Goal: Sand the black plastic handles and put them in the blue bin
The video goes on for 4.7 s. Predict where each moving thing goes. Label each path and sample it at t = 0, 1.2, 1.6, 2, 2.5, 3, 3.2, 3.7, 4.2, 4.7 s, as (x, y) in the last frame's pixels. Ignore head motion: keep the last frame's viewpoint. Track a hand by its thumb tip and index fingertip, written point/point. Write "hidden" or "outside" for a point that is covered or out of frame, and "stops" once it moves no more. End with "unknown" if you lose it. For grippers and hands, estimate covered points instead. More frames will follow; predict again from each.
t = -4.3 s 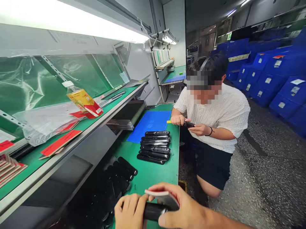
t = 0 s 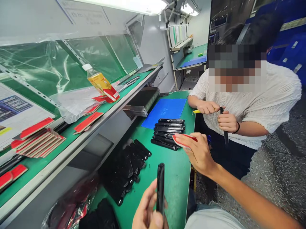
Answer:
red and grey sanding pad: (185, 140) (184, 195) (175, 187) (168, 193) (166, 187) (171, 178) (170, 186) (170, 169) (169, 186) hidden
black plastic handle: (160, 194) (124, 178) (110, 194) (110, 197) (113, 193) (122, 182) (128, 183) (125, 188) (131, 187) (132, 183)
left hand: (160, 201)/(158, 175) (110, 165)/(119, 158) (106, 183)/(106, 187) (107, 189)/(106, 191) (110, 183)/(105, 188) (109, 170)/(115, 160) (116, 168)/(120, 160) (114, 169)/(118, 160) (121, 165)/(126, 154) (125, 161)/(129, 151)
right hand: (183, 145)/(175, 137) (184, 206)/(173, 197) (181, 169)/(164, 173) (169, 205)/(163, 185) (160, 196)/(164, 176) (166, 172)/(167, 170) (168, 185)/(165, 176) (163, 166)/(172, 161) (178, 198)/(159, 174) outside

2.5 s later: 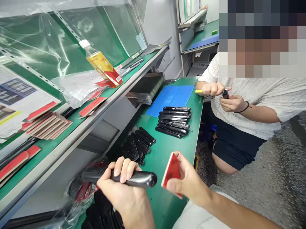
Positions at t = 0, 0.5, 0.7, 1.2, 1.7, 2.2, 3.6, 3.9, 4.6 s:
red and grey sanding pad: (172, 174) (177, 165) (177, 174) (176, 157) (176, 174) hidden (163, 201) (164, 161) (192, 153)
black plastic handle: (120, 177) (128, 167) (135, 168) (131, 173) (137, 172) (138, 169) (152, 170) (157, 175) hidden
left hand: (116, 168)/(112, 172) (115, 155)/(121, 146) (122, 154)/(126, 147) (120, 155)/(124, 146) (127, 152)/(132, 141) (130, 148)/(134, 139) (144, 147)/(154, 142) (152, 153)/(163, 150) (125, 144)/(122, 144)
right hand: (167, 183)/(170, 164) (172, 160)/(173, 158) (176, 173)/(171, 164) (169, 154)/(177, 150) (186, 187)/(166, 162) outside (168, 212)/(156, 211) (167, 164)/(155, 160) (194, 157)/(188, 151)

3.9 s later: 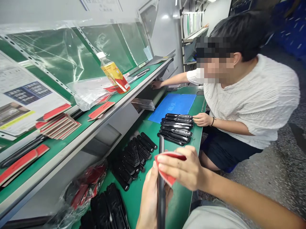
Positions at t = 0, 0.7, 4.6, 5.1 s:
red and grey sanding pad: (169, 167) (195, 161) (186, 143) (197, 143)
black plastic handle: hidden hidden (165, 179) (157, 180)
left hand: (157, 158)/(167, 156) (127, 149)/(124, 149) (169, 177)/(163, 161) (151, 168)/(164, 164)
right hand: (172, 169)/(160, 165) (197, 165)/(191, 159) (186, 157)/(180, 146) (202, 148)/(196, 140)

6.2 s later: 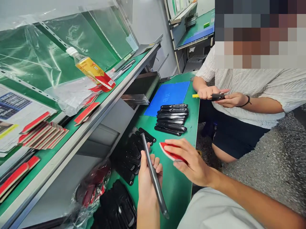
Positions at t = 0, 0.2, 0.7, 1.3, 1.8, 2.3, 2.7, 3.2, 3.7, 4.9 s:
red and grey sanding pad: (173, 153) (163, 202) (176, 169) (175, 170) (170, 173) (174, 161) (179, 170) (176, 169) (181, 155) (167, 193)
black plastic handle: (154, 175) (150, 168) (127, 158) (133, 164) (140, 165) (134, 164) (135, 165) (137, 167) (138, 166) (150, 162)
left hand: (144, 150)/(149, 143) (142, 148)/(147, 141) (120, 148)/(122, 147) (130, 153)/(131, 158) (137, 153)/(138, 162) (133, 155)/(130, 165) (139, 154)/(135, 153) (140, 155)/(137, 153) (139, 158)/(135, 152) (146, 152)/(150, 142)
right hand: (175, 162)/(165, 147) (171, 212)/(154, 212) (185, 190)/(165, 165) (182, 174)/(165, 162) (172, 173)/(166, 172) (174, 162)/(170, 156) (190, 171)/(165, 157) (180, 167)/(171, 160) (181, 155)/(181, 147) (173, 219)/(160, 209)

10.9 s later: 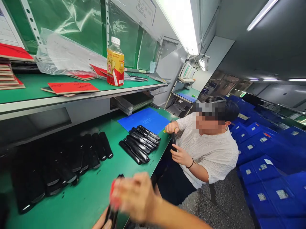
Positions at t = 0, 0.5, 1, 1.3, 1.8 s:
red and grey sanding pad: (115, 193) (131, 196) outside outside outside
black plastic handle: hidden hidden outside outside (63, 226)
right hand: (122, 197)/(114, 193) (135, 188)/(125, 182) outside/(111, 220) outside (122, 214)/(117, 200)

